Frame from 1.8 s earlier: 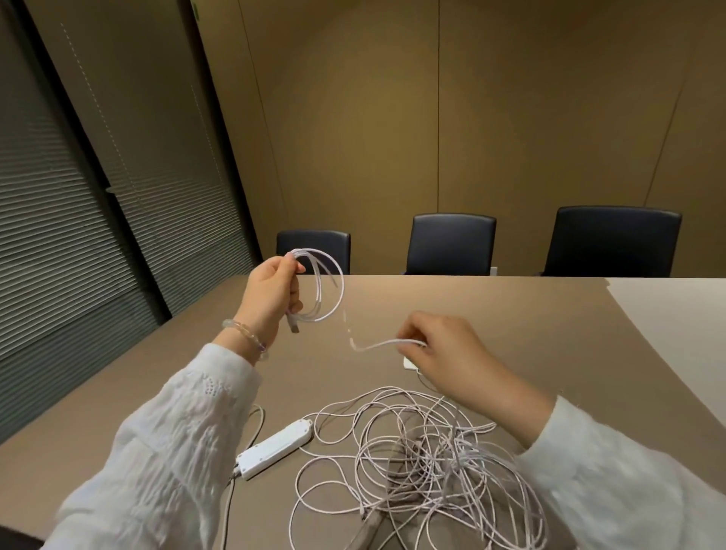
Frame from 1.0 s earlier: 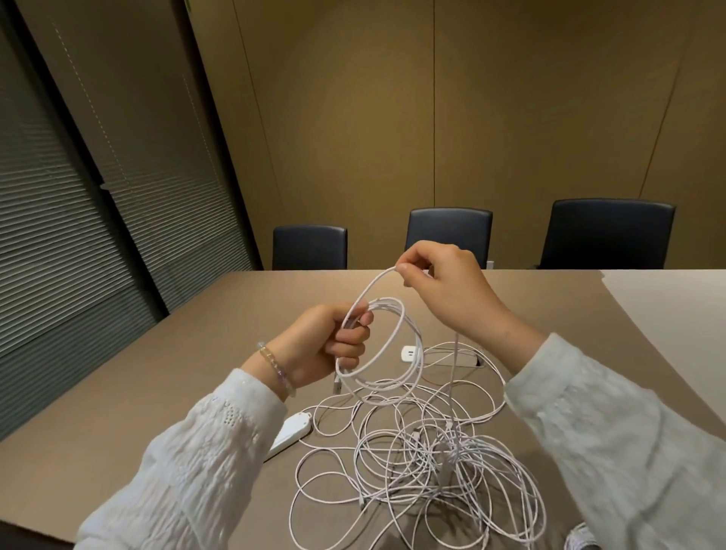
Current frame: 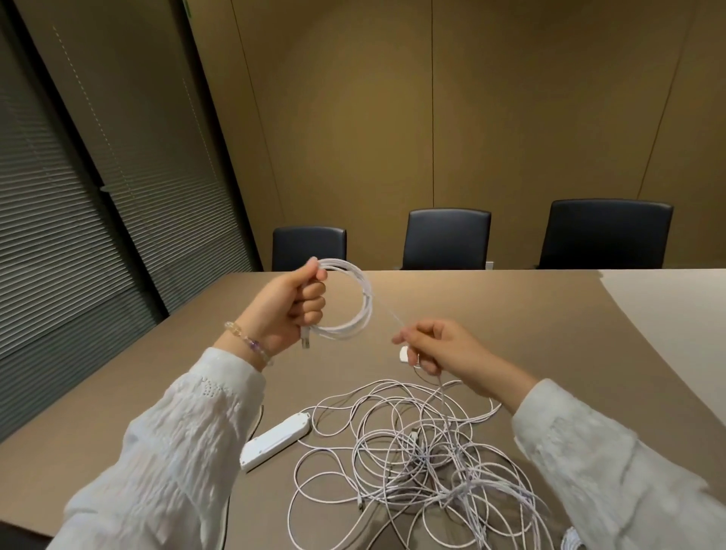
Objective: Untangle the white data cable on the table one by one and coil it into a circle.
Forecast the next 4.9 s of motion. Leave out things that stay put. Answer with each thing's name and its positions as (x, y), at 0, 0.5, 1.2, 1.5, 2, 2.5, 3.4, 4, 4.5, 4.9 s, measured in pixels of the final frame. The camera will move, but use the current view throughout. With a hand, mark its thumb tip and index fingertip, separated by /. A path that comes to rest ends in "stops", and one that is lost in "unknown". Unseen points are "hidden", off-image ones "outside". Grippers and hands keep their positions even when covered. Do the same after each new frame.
white data cable: (346, 301) (304, 282) (379, 342) (411, 373) (396, 411) (352, 448) (304, 404) (348, 414) (387, 435) (383, 429)
left hand: (317, 260)/(319, 279) (267, 251)/(279, 269) (373, 315)/(370, 327) (399, 328)/(390, 347) (375, 381)/(370, 404) (320, 409)/(319, 444) (269, 385)/(269, 413) (335, 375)/(332, 399) (383, 402)/(383, 422) (378, 390)/(374, 410)
right hand: (402, 331)/(393, 341) (416, 402)/(420, 408) (387, 297)/(386, 312) (411, 325)/(418, 329) (446, 425)/(436, 424) (470, 484)/(476, 493) (457, 345)/(460, 341) (399, 447)/(408, 449) (393, 411)/(400, 419) (401, 406)/(402, 404)

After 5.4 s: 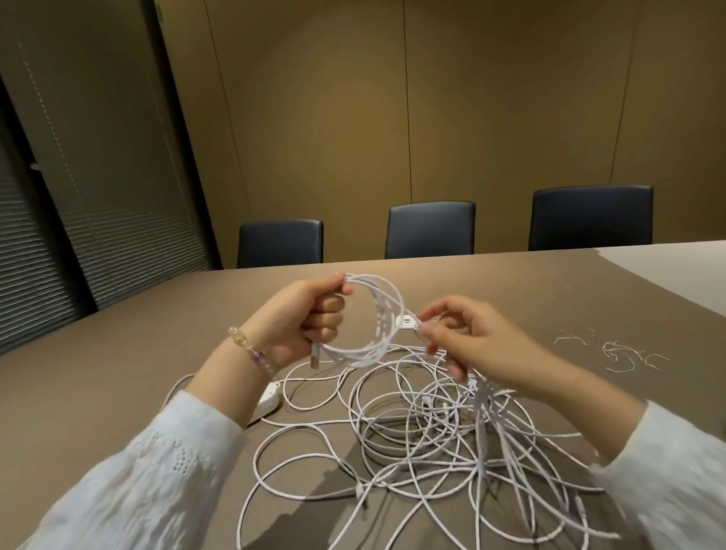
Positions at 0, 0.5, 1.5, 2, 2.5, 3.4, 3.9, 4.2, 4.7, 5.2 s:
white data cable: (368, 321) (296, 241) (348, 266) (378, 301) (373, 301) (352, 277) (338, 268) (272, 205) (295, 242) (364, 289)
left hand: (346, 273)/(346, 291) (254, 206)/(259, 224) (316, 235)/(322, 257) (367, 265)/(356, 285) (362, 270)/(354, 289) (335, 237)/(328, 259) (315, 219)/(320, 242) (229, 165)/(238, 181) (280, 206)/(292, 224) (362, 246)/(363, 267)
right hand: (420, 326)/(417, 321) (445, 287)/(436, 291) (370, 296)/(360, 296) (373, 272)/(378, 270) (395, 268)/(394, 282) (397, 279)/(395, 289) (386, 293)/(375, 300) (416, 339)/(412, 347) (382, 294)/(386, 304) (367, 239)/(367, 252)

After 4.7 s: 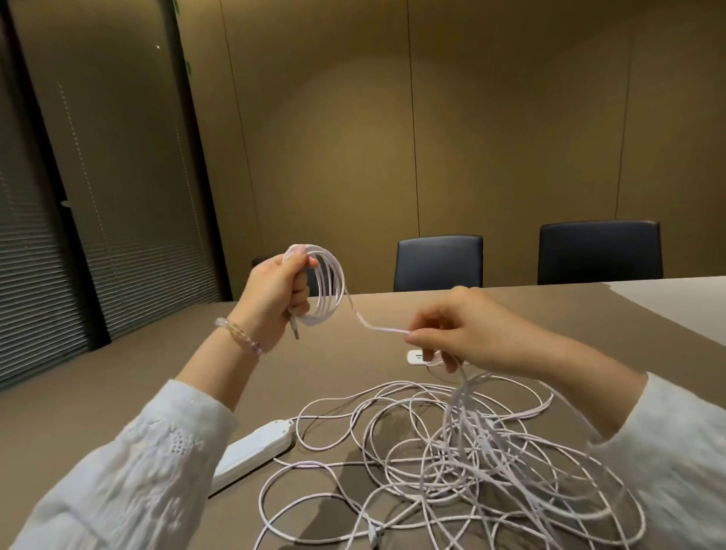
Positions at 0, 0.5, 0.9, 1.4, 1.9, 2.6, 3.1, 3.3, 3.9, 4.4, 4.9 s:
white data cable: (319, 285) (385, 331) (380, 320) (358, 308) (291, 280) (316, 291) (300, 290) (296, 289) (306, 298) (289, 280) (360, 309)
left hand: (303, 250)/(314, 267) (381, 288)/(384, 309) (373, 276)/(371, 297) (345, 267)/(346, 288) (262, 248)/(270, 262) (295, 254)/(301, 270) (277, 253)/(282, 270) (273, 253)/(278, 269) (288, 257)/(293, 280) (269, 244)/(271, 265) (368, 260)/(364, 296)
right hand: (402, 336)/(406, 346) (388, 283)/(388, 295) (417, 352)/(413, 336) (447, 349)/(429, 352) (489, 303)/(477, 313) (402, 350)/(376, 336) (376, 415)/(364, 400) (372, 416)/(362, 411) (442, 248)/(438, 240) (441, 286)/(437, 276) (364, 298)/(365, 292)

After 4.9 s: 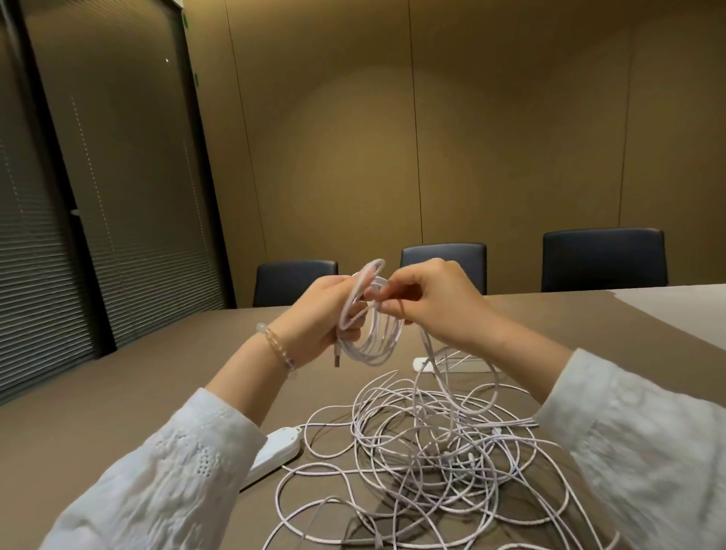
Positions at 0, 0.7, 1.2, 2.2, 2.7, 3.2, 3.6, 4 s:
white data cable: (371, 316) (366, 312) (373, 326) (340, 305) (297, 294) (309, 294) (303, 281) (263, 268)
left hand: (379, 268)/(375, 303) (369, 266)/(365, 289) (382, 280)/(377, 312) (336, 258)/(335, 278) (284, 257)/(290, 274) (296, 257)/(301, 276) (288, 240)/(293, 261) (242, 229)/(246, 249)
right hand: (375, 306)/(376, 300) (400, 322)/(392, 331) (394, 298)/(389, 302) (377, 328)/(360, 295) (461, 330)/(449, 334) (439, 326)/(432, 304) (351, 367)/(345, 359) (396, 372)/(400, 386)

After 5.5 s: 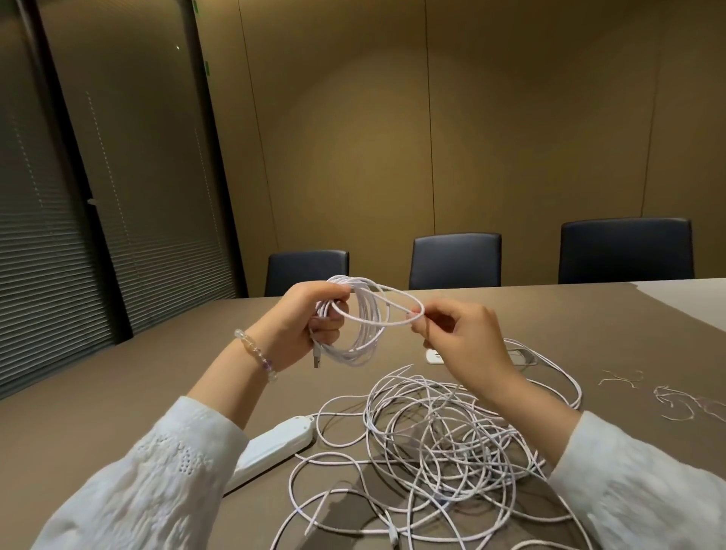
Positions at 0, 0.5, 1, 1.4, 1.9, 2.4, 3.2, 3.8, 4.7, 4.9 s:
white data cable: (360, 319) (365, 315) (386, 325) (350, 299) (301, 285) (364, 318) (371, 332) (300, 285) (395, 347) (383, 357)
left hand: (350, 292)/(346, 305) (340, 304)/(344, 302) (356, 307)/(354, 299) (325, 254)/(320, 275) (270, 248)/(269, 269) (343, 273)/(334, 300) (355, 279)/(349, 312) (269, 252)/(271, 266) (374, 296)/(375, 322) (371, 296)/(362, 327)
right hand: (414, 315)/(407, 317) (402, 315)/(396, 304) (422, 297)/(425, 293) (430, 336)/(431, 369) (438, 353)/(443, 358) (402, 307)/(383, 312) (401, 322)/(447, 310) (446, 351)/(445, 352) (391, 287)/(393, 294) (409, 297)/(422, 309)

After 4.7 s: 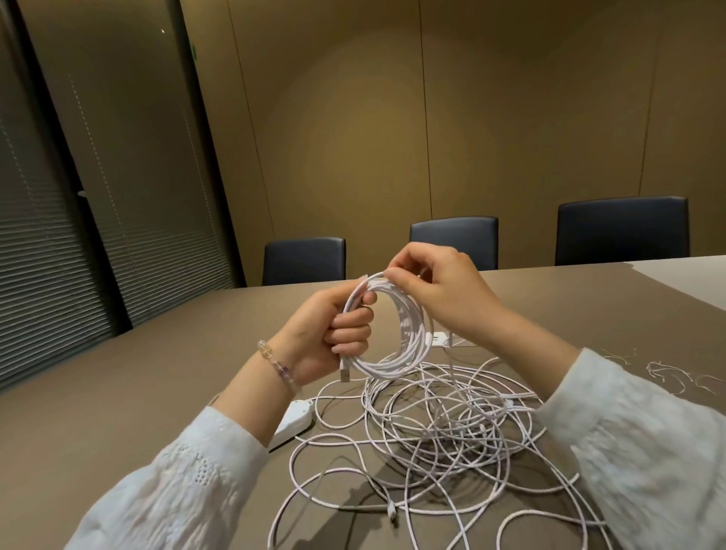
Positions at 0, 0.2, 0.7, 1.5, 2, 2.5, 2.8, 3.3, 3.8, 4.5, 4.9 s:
white data cable: (389, 328) (378, 338) (312, 283) (389, 368) (349, 279) (311, 289) (366, 332) (374, 352) (309, 263) (375, 331) (374, 346)
left hand: (367, 279)/(369, 304) (365, 278)/(356, 309) (279, 245)/(284, 267) (399, 296)/(388, 340) (317, 231)/(317, 256) (288, 244)/(293, 273) (367, 287)/(379, 309) (375, 283)/(355, 317) (263, 217)/(276, 248) (380, 287)/(384, 313) (374, 278)/(359, 312)
right hand: (384, 268)/(386, 275) (402, 278)/(416, 290) (424, 354)/(423, 355) (380, 310)/(406, 305) (410, 348)/(419, 363) (376, 355)/(387, 359) (365, 304)/(373, 302) (395, 296)/(405, 322) (418, 381)/(417, 378) (368, 291)/(369, 287) (402, 279)/(408, 307)

